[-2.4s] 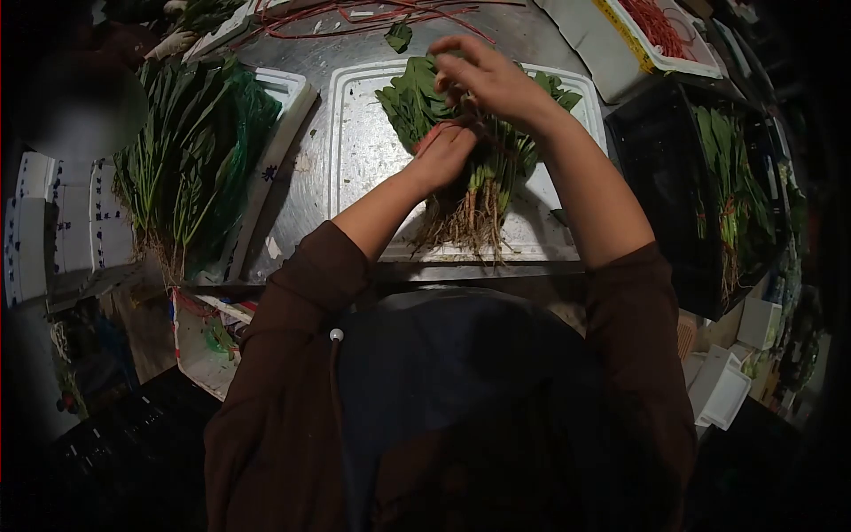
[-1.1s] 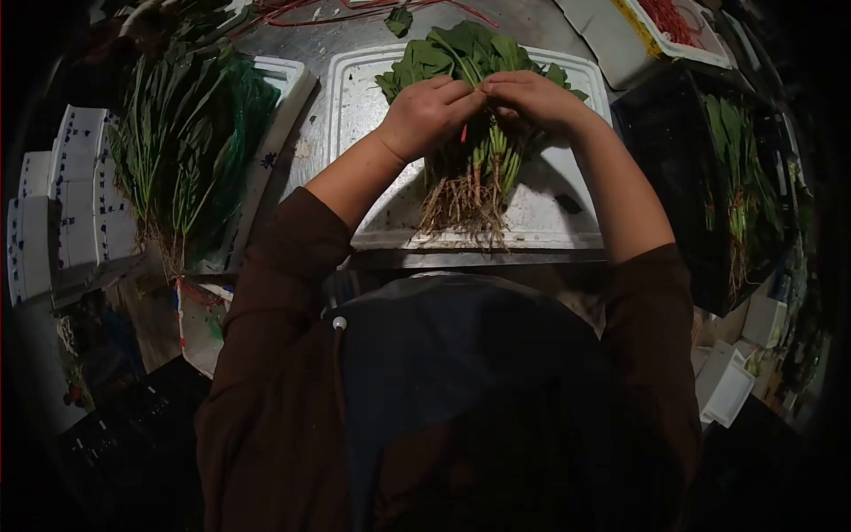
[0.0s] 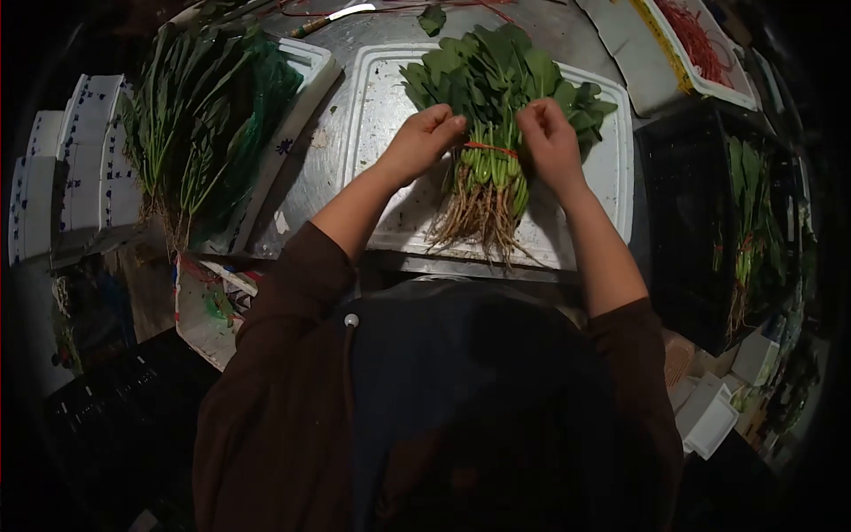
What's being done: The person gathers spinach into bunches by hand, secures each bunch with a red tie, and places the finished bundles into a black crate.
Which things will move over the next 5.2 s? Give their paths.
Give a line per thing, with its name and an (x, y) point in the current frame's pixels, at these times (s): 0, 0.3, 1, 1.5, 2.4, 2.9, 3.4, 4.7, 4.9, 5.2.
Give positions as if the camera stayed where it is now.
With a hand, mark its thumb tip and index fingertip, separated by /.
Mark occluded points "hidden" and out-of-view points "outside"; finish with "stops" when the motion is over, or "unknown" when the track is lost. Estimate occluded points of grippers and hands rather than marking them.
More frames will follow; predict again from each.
spinach bunch with roots: (492, 140) (495, 133) (506, 136) (514, 134) (522, 136) (531, 141) (520, 141) (820, 289) (812, 233) (778, 234)
red tie: (488, 148) (517, 107) (524, 131) (531, 150) (506, 163) (515, 154) (493, 146) (817, 282) hidden hidden
left hand: (464, 120)/(451, 137) (504, 105)/(495, 112) (516, 154)/(505, 156) (512, 155)/(506, 150) (512, 159)/(515, 153) (491, 161)/(479, 159) (476, 141)/(462, 153) (714, 322)/(738, 273) (719, 314)/(744, 282) (712, 309)/(742, 279)
right hand: (520, 113)/(526, 120) (499, 137)/(499, 130) (530, 128)/(522, 129) (551, 120)/(539, 123) (526, 148)/(519, 135) (531, 162)/(535, 156) (523, 155)/(511, 180) unknown

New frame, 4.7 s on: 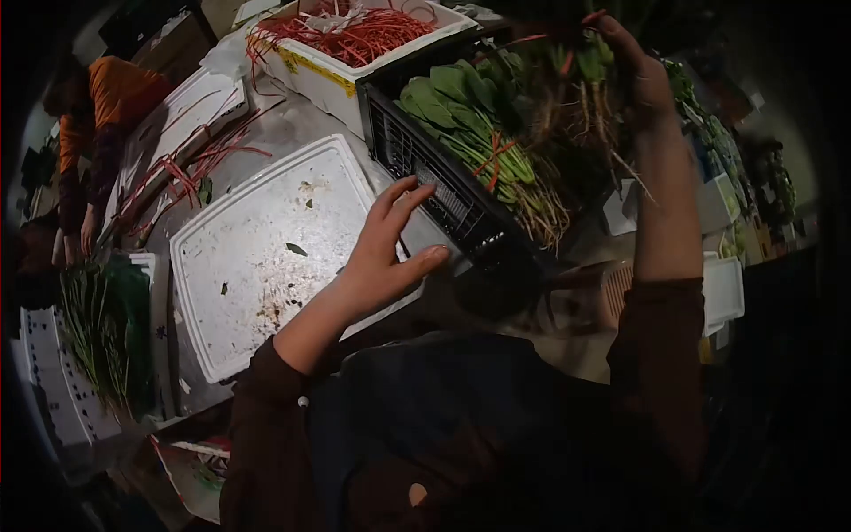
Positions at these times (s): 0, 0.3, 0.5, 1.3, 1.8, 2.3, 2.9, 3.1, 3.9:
spinach bunch with roots: (585, 60) (587, 45) (557, 92) (535, 91) (504, 82) hidden hidden hidden hidden
left hand: (444, 256)/(431, 188) (502, 232)/(498, 178) (495, 235)/(494, 177) (469, 233)/(458, 173) (230, 370)/(209, 368) (217, 361)/(201, 354) (224, 418)/(217, 414) (230, 432)/(224, 429) (211, 390)/(211, 387)
right hand: (601, 30)/(576, 27) (586, 79)/(606, 72) (550, 137)/(564, 102) (516, 107)/(519, 77) (483, 84)/(460, 43) (366, 301)/(351, 288) (235, 171)/(227, 157) (228, 161)/(223, 148) (342, 26)/(360, 20)

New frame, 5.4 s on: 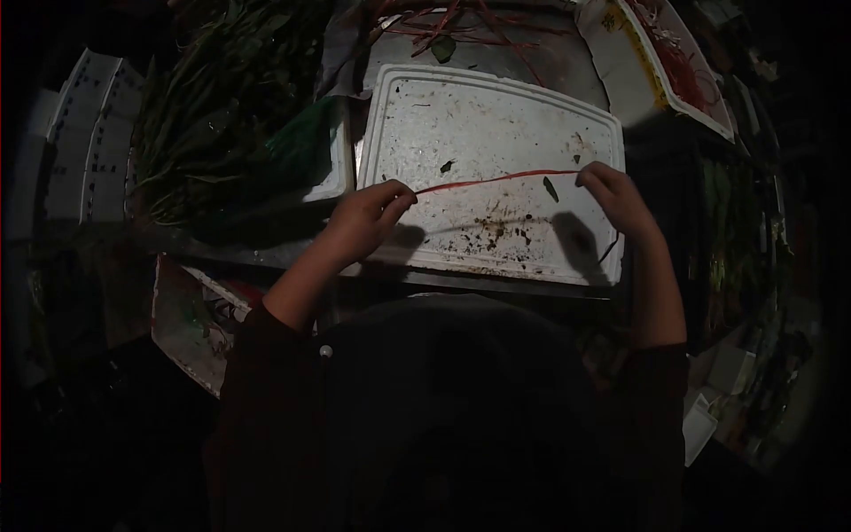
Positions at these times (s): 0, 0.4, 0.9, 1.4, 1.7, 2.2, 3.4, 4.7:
red tie: (499, 177) (502, 185) (492, 181) (448, 176) stops
large spinach bunch with roots: hidden hidden hidden hidden hidden (160, 197) (185, 205) (181, 241)
left hand: (409, 199)/(409, 196) (397, 180)/(392, 175) (397, 187)/(398, 169) (244, 252)/(238, 241) (170, 234)/(183, 229) (160, 219)/(196, 213) (165, 234)/(171, 214) (173, 258)/(192, 221)
right hand: (583, 178)/(580, 184) (614, 202)/(617, 203) (604, 200)/(608, 195) (473, 108)/(457, 68) (144, 197)/(100, 170) (157, 203)/(145, 158) (154, 185)/(160, 124) (168, 266)/(169, 199)

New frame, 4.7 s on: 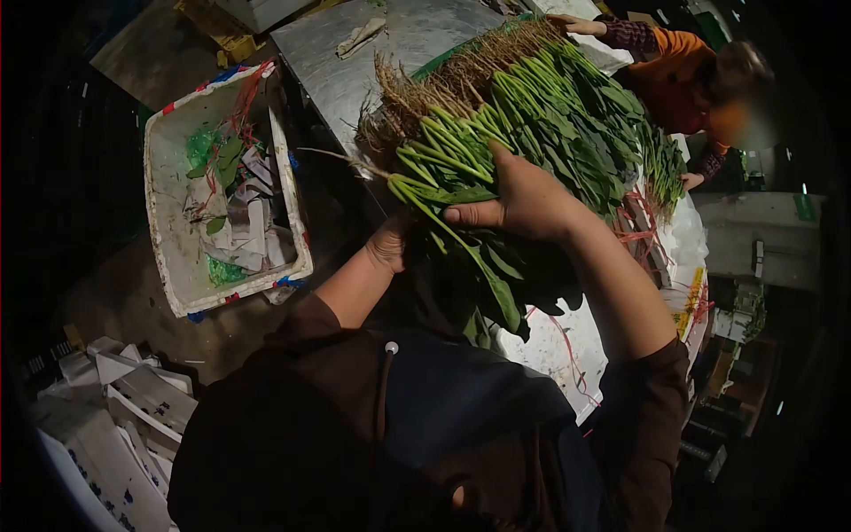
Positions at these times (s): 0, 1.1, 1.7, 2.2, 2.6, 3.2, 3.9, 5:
large spinach bunch with roots: (459, 199) (400, 227) (641, 375) (641, 376) (586, 366) (585, 357) (582, 360) (561, 357)
left hand: (426, 192)/(459, 179) (364, 212)/(408, 157) (636, 407)/(655, 381) (627, 375)/(658, 383) (576, 349)/(599, 360) (571, 357)/(577, 328) (579, 364)/(570, 344) (466, 174)/(434, 151)
right hand: (452, 221)/(494, 152) (410, 303)/(457, 174) (638, 405)/(661, 363) (643, 383)/(659, 381) (603, 387)/(609, 371) (567, 385)/(589, 371) (576, 387)/(598, 381) (511, 149)/(537, 105)

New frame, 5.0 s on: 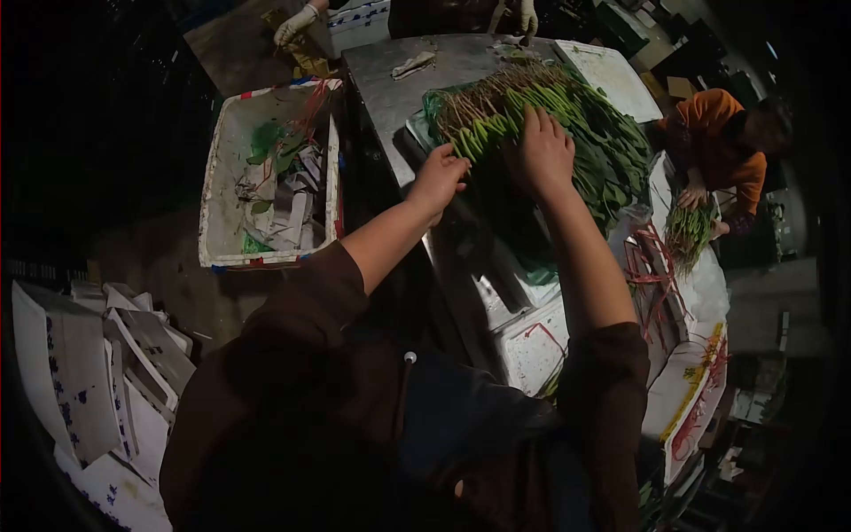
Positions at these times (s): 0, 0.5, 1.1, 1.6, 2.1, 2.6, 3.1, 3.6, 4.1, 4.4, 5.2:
small handful of spinach: hidden (486, 149) (485, 160) (479, 169) (474, 175) (474, 186) (488, 196) (534, 206) (588, 225) (606, 260) (693, 397)
left hand: (470, 158)/(451, 147) (479, 149)/(445, 146) (475, 158)/(447, 146) (467, 165)/(454, 153) (469, 183)/(460, 158) (472, 208)/(461, 165) (474, 242)/(497, 203) (509, 157)/(538, 133) (513, 144)/(537, 127) (510, 143)/(535, 132) (603, 362)/(606, 349)
right hand: (509, 142)/(531, 106) (495, 114)/(522, 96) (472, 114)/(494, 106) (448, 137)/(478, 119) (440, 161)/(476, 131) (455, 171)/(469, 134) (475, 191)/(488, 138) (518, 203)/(538, 162) (608, 213)/(639, 188) (686, 251)/(689, 227) (699, 409)/(707, 411)

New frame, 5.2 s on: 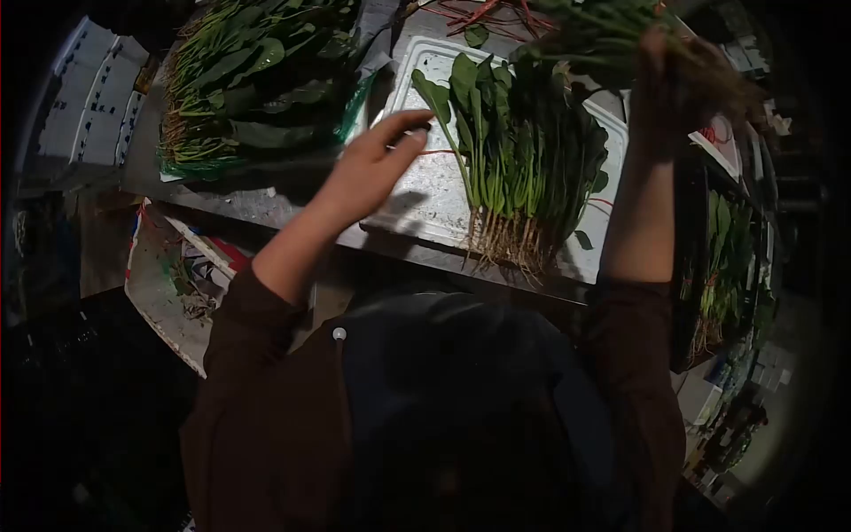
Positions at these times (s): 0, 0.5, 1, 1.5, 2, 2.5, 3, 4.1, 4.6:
red tie: (441, 152) (441, 152) (441, 152) (441, 152) (441, 152) (441, 152) (441, 152) (600, 219) (570, 157)
large spinach bunch with roots: (521, 166) (521, 166) (526, 174) (531, 173) (537, 175) (547, 181) (553, 186) (542, 185) (561, 191)
small handful of spinach: (632, 47) (556, 172) (562, 176) (549, 172) (550, 172) (551, 176) (550, 180) (539, 177) (562, 183)
left hand: (419, 135)/(426, 115) (542, 175)/(507, 157) (550, 190)/(520, 154) (556, 209)/(519, 152) (555, 211)/(517, 154) (557, 210)/(516, 153) (515, 176)/(489, 145) (424, 160)/(429, 152) (567, 166)/(568, 171)
right hand: (656, 54)/(674, 48) (542, 230)/(557, 204) (567, 209)/(587, 183) (622, 175)/(625, 165) (582, 180)/(589, 170) (644, 238)/(639, 233) (632, 259)/(639, 241) (650, 247)/(644, 235) (603, 196)/(601, 189)

